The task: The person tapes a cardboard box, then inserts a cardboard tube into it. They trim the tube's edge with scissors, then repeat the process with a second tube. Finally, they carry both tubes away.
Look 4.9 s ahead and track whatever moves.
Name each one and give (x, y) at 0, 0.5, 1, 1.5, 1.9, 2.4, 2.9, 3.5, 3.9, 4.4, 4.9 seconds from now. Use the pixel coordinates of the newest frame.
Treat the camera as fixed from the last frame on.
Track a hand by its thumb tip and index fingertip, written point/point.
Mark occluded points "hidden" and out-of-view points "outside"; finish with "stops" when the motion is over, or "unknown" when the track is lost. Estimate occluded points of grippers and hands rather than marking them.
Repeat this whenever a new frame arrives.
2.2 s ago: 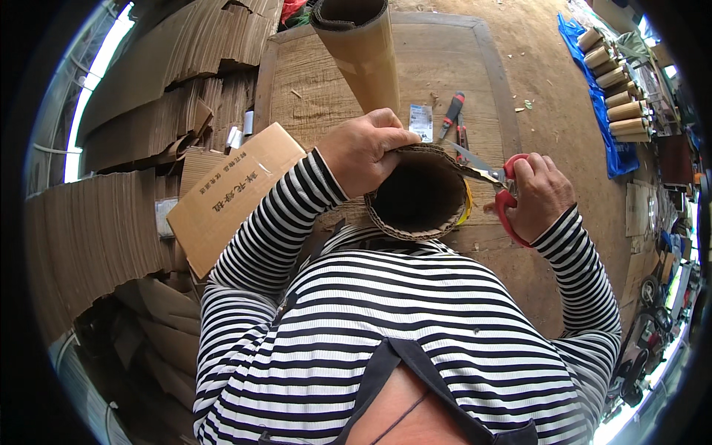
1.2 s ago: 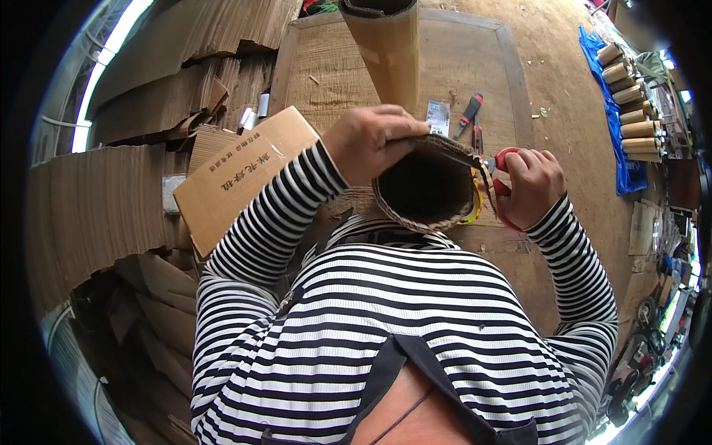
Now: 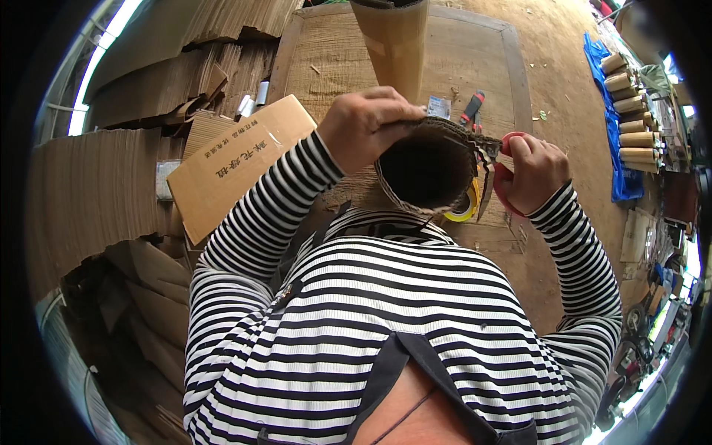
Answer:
rolled cardboard tube: (426, 168) (422, 169) (430, 156) (417, 136) (412, 144) (418, 152) (420, 149) (412, 146) (426, 150) (426, 159) (434, 174)
red-handled scissors: (501, 152) (492, 148) (493, 135) (492, 126) (486, 127) (484, 128) (493, 132) (499, 135) (498, 138) (495, 141) (494, 145)
long thin cardboard strip: hidden hidden hidden hidden hidden (492, 95) (505, 111) (514, 117) (528, 113) (536, 106) (527, 72)
left hand: (406, 129)/(419, 111) (412, 128)/(420, 115) (406, 113)/(413, 105) (395, 91)/(399, 81) (394, 99)/(404, 91) (400, 115)/(406, 102) (401, 121)/(406, 105) (391, 113)/(397, 97) (411, 111)/(416, 93) (408, 119)/(415, 109) (395, 154)/(411, 130)
right hand: (507, 168)/(514, 151) (501, 155)/(507, 138) (500, 145)/(507, 125) (492, 135)/(503, 123) (485, 138)/(499, 124) (488, 138)/(499, 121) (496, 144)/(508, 126) (502, 146)/(512, 134) (509, 146)/(516, 134) (505, 149)/(513, 135) (503, 154)/(509, 140)

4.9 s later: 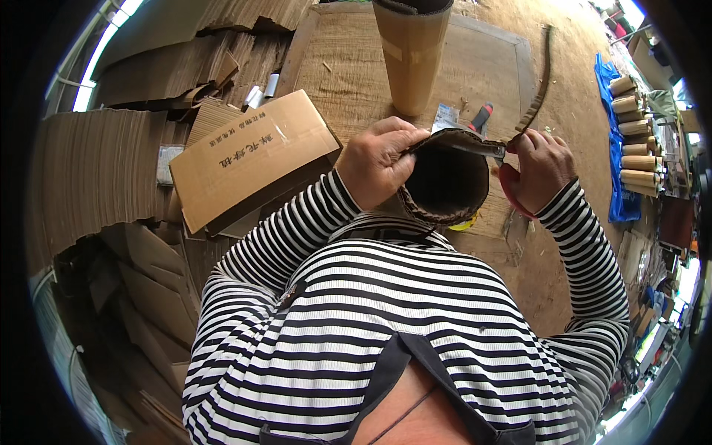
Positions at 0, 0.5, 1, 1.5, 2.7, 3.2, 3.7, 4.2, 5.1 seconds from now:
rolled cardboard tube: (443, 179) (438, 185) (442, 188) (440, 187) (439, 196) (436, 191) (426, 193) (426, 197) (373, 172)
red-handled scissors: (503, 156) (498, 159) (499, 159) (499, 159) (483, 157) (491, 152) (492, 157) (484, 140) (502, 218)
long thin cardboard strip: (543, 87) (551, 93) (543, 108) hidden hidden hidden hidden hidden (357, 98)
left hand: (406, 156)/(423, 133) (420, 148)/(429, 136) (415, 165)/(425, 139) (408, 161)/(425, 140) (405, 192)/(415, 148) (399, 191)/(408, 147) (385, 175)/(419, 147) (388, 176)/(422, 148) (308, 137)/(307, 125)
right hand: (511, 165)/(518, 151) (508, 167)/(513, 149) (511, 164)/(515, 146) (511, 167)/(515, 149) (495, 160)/(497, 140) (501, 156)/(504, 140) (508, 164)/(510, 150) (496, 145)/(503, 138) (479, 192)/(481, 185)

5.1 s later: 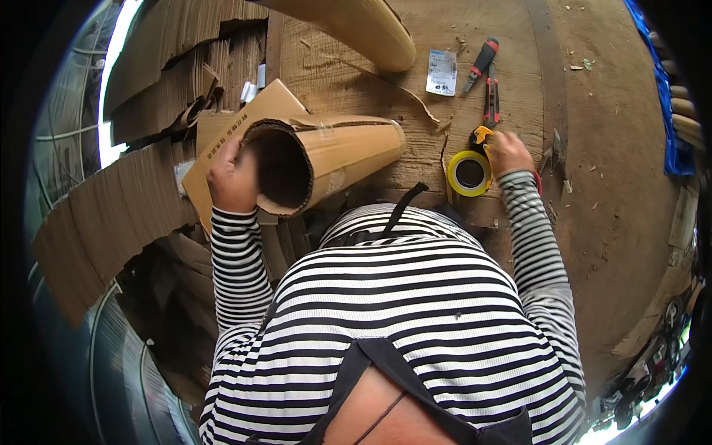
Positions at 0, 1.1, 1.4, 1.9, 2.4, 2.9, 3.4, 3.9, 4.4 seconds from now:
rolled cardboard tube: (328, 158) (288, 171) (288, 150) (325, 139) (336, 146) (232, 136) (277, 162) (314, 163) (331, 153)
printed cardboard box: (239, 139) (239, 139) (239, 139) (251, 153) (329, 144) (332, 153) (344, 177) (328, 127) (342, 127)
left hand: (247, 148)/(245, 136) (258, 158)/(259, 144) (224, 203)/(205, 195) (203, 203)/(196, 186) (240, 181)/(241, 169) (252, 171)/(262, 152) (230, 202)/(252, 182) (254, 200)/(268, 193) (273, 185)/(287, 182)
right hand: (493, 147)/(494, 138) (315, 202)/(284, 178) (324, 183)/(308, 168) (359, 170)/(361, 160) (423, 288)/(348, 322) unknown

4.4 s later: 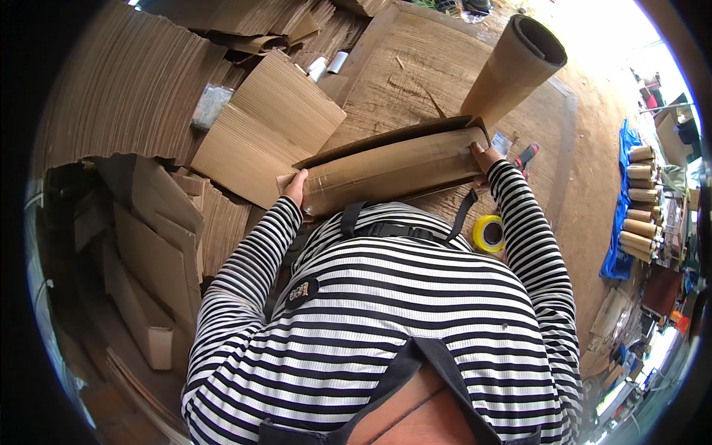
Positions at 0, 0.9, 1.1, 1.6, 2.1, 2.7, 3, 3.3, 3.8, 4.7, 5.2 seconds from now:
rolled cardboard tube: (392, 169) (390, 173) (386, 166) (582, 160) (580, 205) (473, 127) (443, 122) (425, 133) (421, 146) (429, 136) (436, 136)
rolled cardboard tube: (516, 69) (516, 69) (516, 69) (516, 69) (516, 69) (516, 69) (516, 69) (516, 69) (516, 69) (516, 69) (519, 90)
printed cardboard box: (387, 150) (384, 156) (378, 152) (381, 159) (362, 120) (371, 80) (401, 65) stops
long thin cardboard strip: (435, 105) (435, 105) (435, 105) (435, 105) (435, 105) (435, 105) (435, 105) (435, 105) (466, 142) hidden hidden
left hand: (304, 169)/(312, 174) (307, 170)/(313, 184) (291, 181)/(307, 183) (363, 141)/(353, 119) (306, 102)/(300, 96) (373, 47)/(369, 22) (437, 154)/(439, 131) (424, 167)/(420, 148) (433, 183)/(432, 165) (438, 172)/(437, 156) (449, 179)/(443, 166)
right hand: (470, 143)/(476, 156) (468, 151)/(478, 151) (472, 144)/(471, 145) (654, 275)/(675, 256) (605, 240)/(616, 238) (474, 154)/(486, 152) (542, 155)/(544, 152) (479, 188)/(486, 187) (467, 177)/(470, 177) (526, 81)/(544, 58) (532, 101)/(541, 93)

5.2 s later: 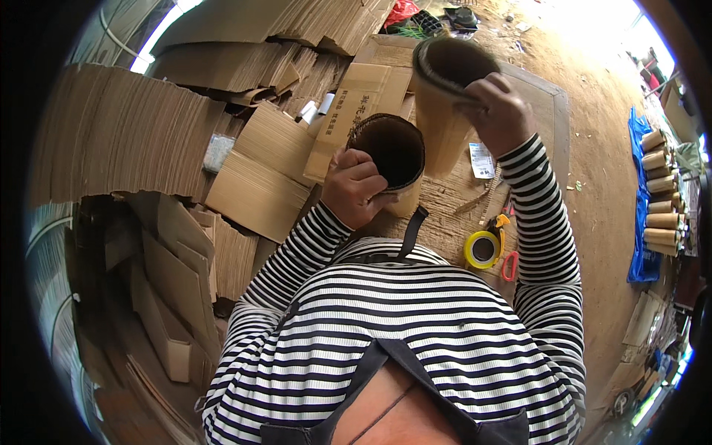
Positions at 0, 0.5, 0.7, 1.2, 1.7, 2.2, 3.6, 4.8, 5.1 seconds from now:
rolled cardboard tube: (388, 161) (379, 176) (383, 183) stops
rolled cardboard tube: (447, 100) (433, 131) (431, 133) (436, 137) (440, 141) (437, 136) (433, 127) (439, 127) (443, 127)
red-handled scissors: (512, 263) (512, 263) (512, 263) (512, 263) (512, 263) (517, 257) (425, 235) (399, 210) (405, 204)
left hand: (392, 200)/(381, 189) (374, 175)/(366, 166) (377, 156)/(379, 128) (388, 136)/(405, 119) (381, 129)/(391, 120) (388, 134)/(402, 124) (409, 144)/(421, 131) (418, 141)/(427, 132) (424, 144)/(430, 135)
right hand: (459, 107)/(468, 96) (445, 155)/(449, 135) (443, 161)/(446, 136) (504, 200)/(517, 183) (504, 271)/(510, 270) (509, 270)/(523, 257) (428, 243)/(444, 208) (404, 237)/(421, 208) (410, 232)/(427, 204)

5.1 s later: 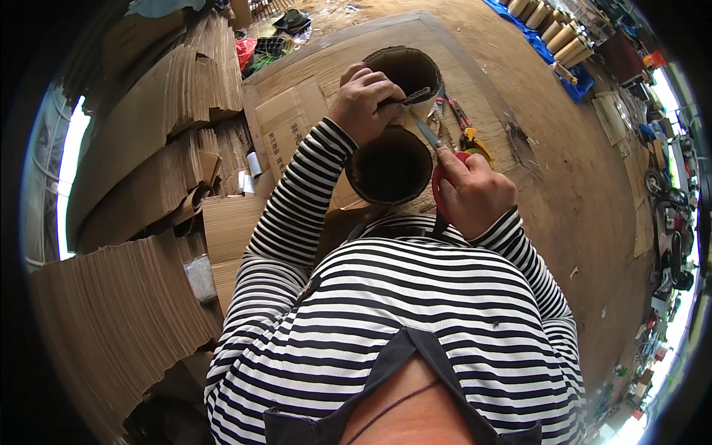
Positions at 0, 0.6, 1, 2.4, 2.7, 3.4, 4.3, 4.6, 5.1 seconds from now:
rolled cardboard tube: (403, 83) (403, 79) (365, 74) (435, 102) (451, 109) (489, 124) (504, 135) stops
red-handled scissors: (441, 154) (428, 134) (468, 144) (505, 139) (503, 134) (528, 135) (543, 142) stops
left hand: (398, 107)/(398, 96) (403, 103)/(399, 95) (370, 77)/(361, 75) (398, 86)/(412, 59) (419, 105)/(453, 85) (467, 112)/(484, 104) (497, 116)/(508, 113) stops
right hand: (448, 180)/(444, 147) (431, 145)/(430, 119) (478, 159)/(469, 131) (503, 153)/(490, 130) (501, 151)/(489, 126) (526, 158)/(521, 122) (553, 152)/(548, 141) (555, 144)/(551, 136) (547, 144)/(543, 138)

